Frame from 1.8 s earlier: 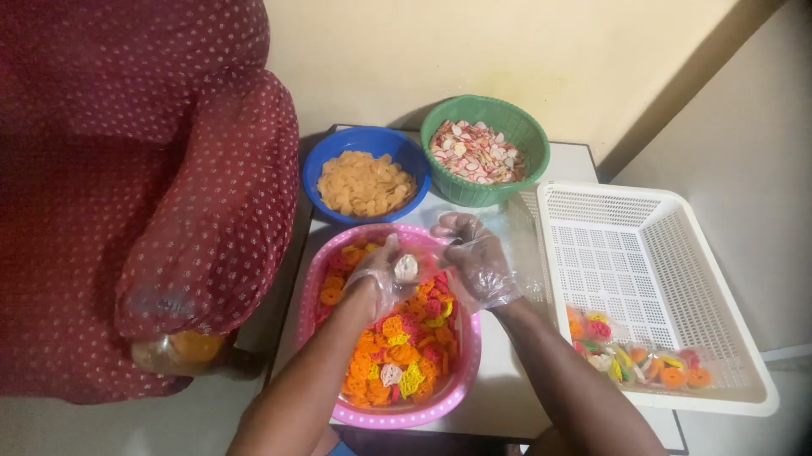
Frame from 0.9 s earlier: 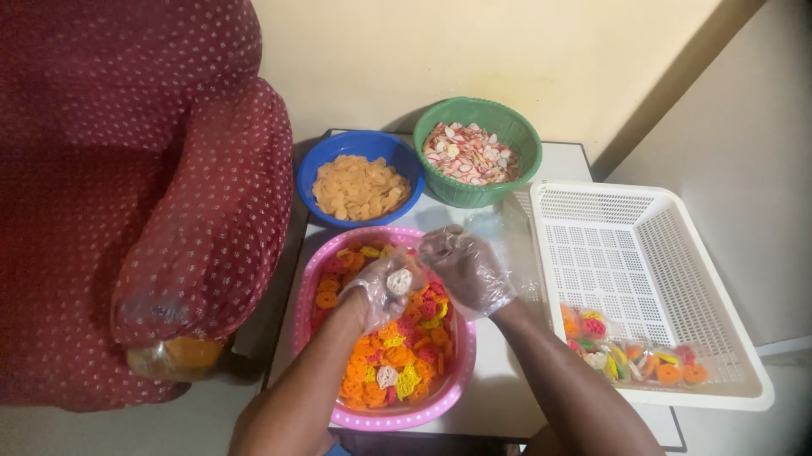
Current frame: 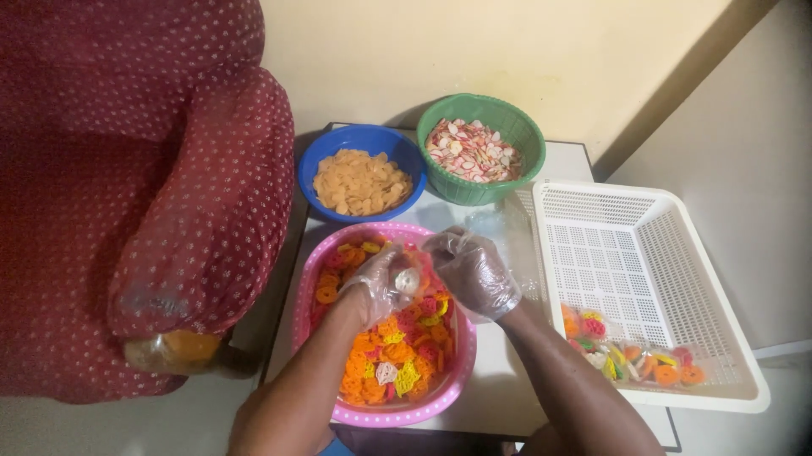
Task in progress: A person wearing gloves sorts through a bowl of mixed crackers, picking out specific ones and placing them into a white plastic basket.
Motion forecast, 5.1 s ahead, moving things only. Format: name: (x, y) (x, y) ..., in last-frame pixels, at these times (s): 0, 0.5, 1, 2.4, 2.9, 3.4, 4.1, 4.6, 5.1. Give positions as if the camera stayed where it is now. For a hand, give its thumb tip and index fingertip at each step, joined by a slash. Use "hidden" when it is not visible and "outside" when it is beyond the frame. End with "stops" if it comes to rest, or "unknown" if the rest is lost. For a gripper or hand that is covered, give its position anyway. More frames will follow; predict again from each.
clear plastic bag of crackers with a white cracker: (409, 277) (390, 263) (373, 249) (393, 263) (403, 268) (404, 270) (407, 261) (391, 257) (347, 229)
left hand: (409, 235)/(413, 254) (372, 221)/(375, 239) (344, 210)/(362, 233) (353, 222)/(364, 235) (383, 234)/(386, 249) (384, 230)/(389, 247) (378, 230)/(391, 247) (370, 213)/(379, 241) (309, 205)/(335, 225)
right hand: (429, 243)/(420, 247) (438, 243)/(436, 234) (403, 313)/(399, 304) (411, 247)/(422, 260) (412, 250)/(411, 253) (406, 261)/(404, 267) (442, 258)/(417, 237) (450, 220)/(441, 215) (407, 312)/(409, 310)

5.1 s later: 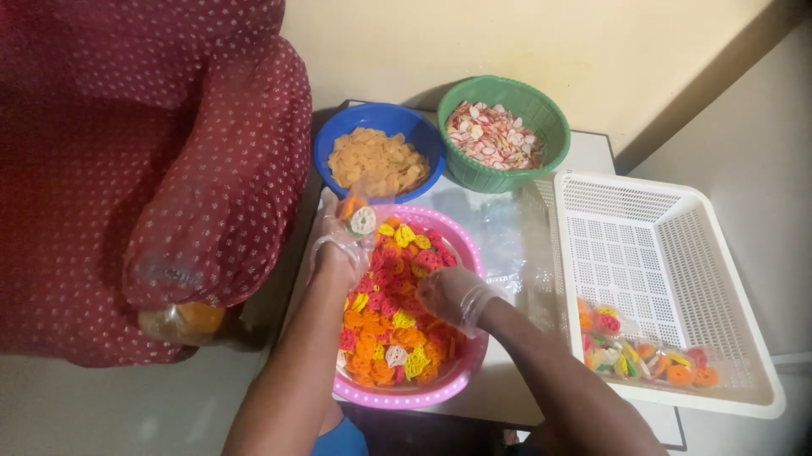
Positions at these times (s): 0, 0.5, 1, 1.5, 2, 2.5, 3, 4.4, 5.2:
clear plastic bag of crackers with a white cracker: (364, 210) (366, 211) (370, 205) (372, 212) (395, 230) (416, 255) (418, 245) (443, 232) (459, 217)
left hand: (326, 184)/(353, 206) (328, 194)/(357, 197) (317, 195)/(352, 196) (326, 192)/(351, 199) (354, 194)/(375, 210) (397, 205)/(406, 233) (394, 216)/(403, 234) (413, 223)/(406, 238) (447, 252)/(441, 252)
right hand: (420, 298)/(421, 295) (387, 361)/(401, 358) (380, 360)/(386, 334) (389, 337)/(390, 329) (456, 227)/(466, 192) (435, 243)/(432, 226) (450, 229)/(441, 216) (460, 201)/(457, 213) (486, 200)/(483, 202)

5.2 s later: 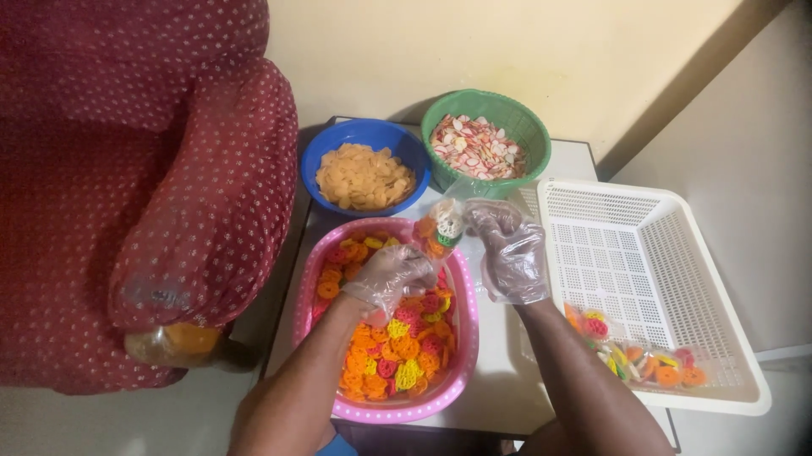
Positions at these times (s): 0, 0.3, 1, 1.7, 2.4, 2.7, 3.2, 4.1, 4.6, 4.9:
clear plastic bag of crackers with a white cracker: (443, 227) (443, 229) (420, 246) (476, 259) (661, 315) (625, 334) stops
left hand: (434, 262)/(428, 261) (415, 234)/(412, 236) (401, 224)/(404, 233) (459, 250)/(454, 247) (606, 295)/(600, 288) (612, 309)/(605, 303) (595, 294)/(583, 290) (499, 248)/(491, 247) (419, 247)/(415, 244) (423, 250)/(418, 251)
right hand: (468, 209)/(466, 211) (472, 208)/(467, 207) (437, 237)/(437, 216) (492, 244)/(487, 239) (695, 312)/(692, 312) (643, 327)/(641, 326) (628, 323)/(629, 321) (541, 272)/(538, 271) (494, 276)/(498, 282) (499, 276)/(501, 284)

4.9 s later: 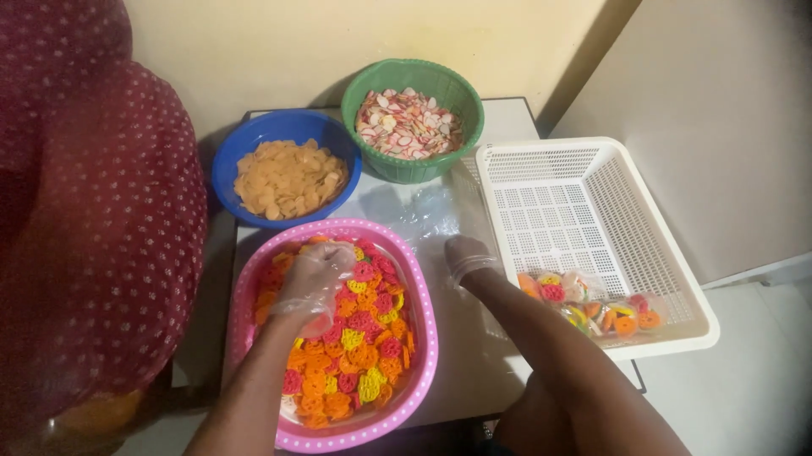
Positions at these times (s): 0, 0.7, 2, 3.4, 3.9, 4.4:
clear plastic bag: (438, 241) (436, 246) (362, 253) (361, 256) (355, 254) (350, 260)
left hand: (354, 252)/(350, 253) (362, 262)/(354, 258) (358, 259)/(351, 252) (338, 249)/(338, 247) (331, 232)/(325, 235) (333, 235)/(327, 243)
right hand: (452, 253)/(455, 260) (444, 229)/(439, 233) (361, 247)/(357, 240) (383, 236)/(379, 242) (393, 240)/(368, 261) (369, 277)/(360, 256)

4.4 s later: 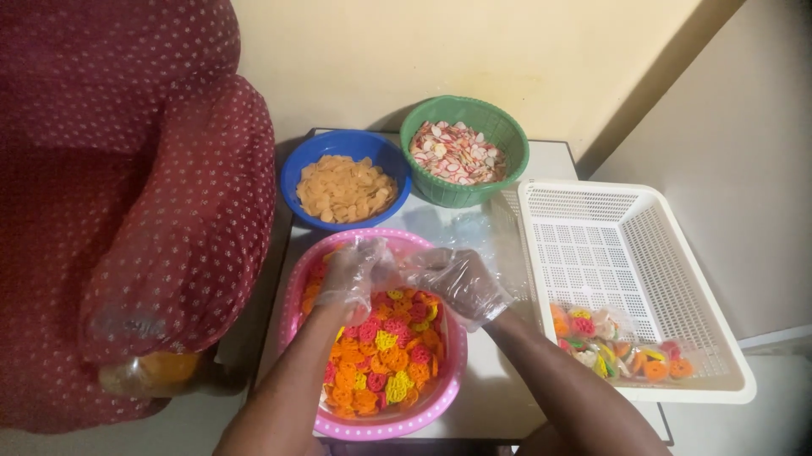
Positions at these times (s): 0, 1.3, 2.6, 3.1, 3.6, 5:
clear plastic bag: (398, 266) (367, 254) (358, 251) (356, 253) (359, 253) (392, 276)
left hand: (386, 242)/(378, 249) (337, 227)/(338, 239) (329, 225)/(332, 237) (329, 222)/(335, 237) (330, 222)/(336, 239) (327, 289)/(364, 286)
right hand: (416, 281)/(409, 262) (416, 268)/(416, 272) (417, 313)/(421, 308) (417, 309)/(425, 302) (416, 301)/(415, 293) (416, 257)/(405, 239)

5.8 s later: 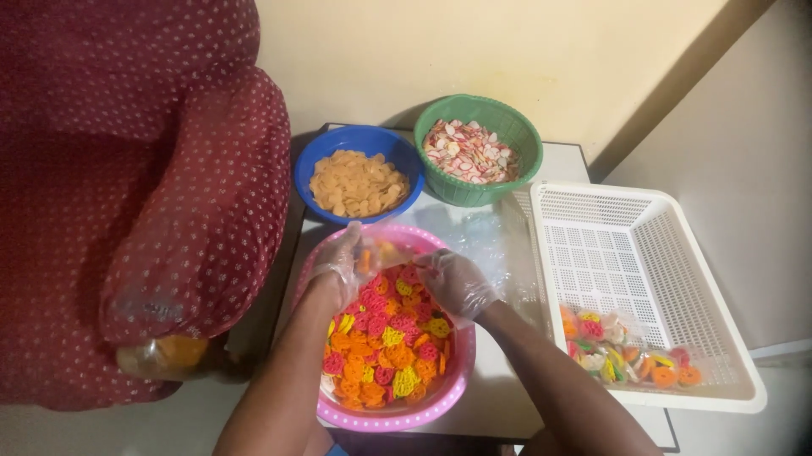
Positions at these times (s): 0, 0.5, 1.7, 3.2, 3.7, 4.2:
clear plastic bag: (379, 256) (377, 255) (378, 253) (396, 269) (383, 252) (367, 249)
pink lattice cracker: hidden hidden (429, 230) (387, 273) (369, 254) (352, 249)
left hand: (358, 218)/(362, 233) (356, 219)/(356, 234) (349, 223)/(355, 236) (387, 235)/(392, 252) (361, 227)/(368, 231) (345, 218)/(349, 229)
right hand: (418, 273)/(416, 267) (414, 284)/(411, 275) (423, 232)/(423, 233) (406, 267)/(401, 270) (440, 233)/(435, 240) (417, 308)/(421, 300)

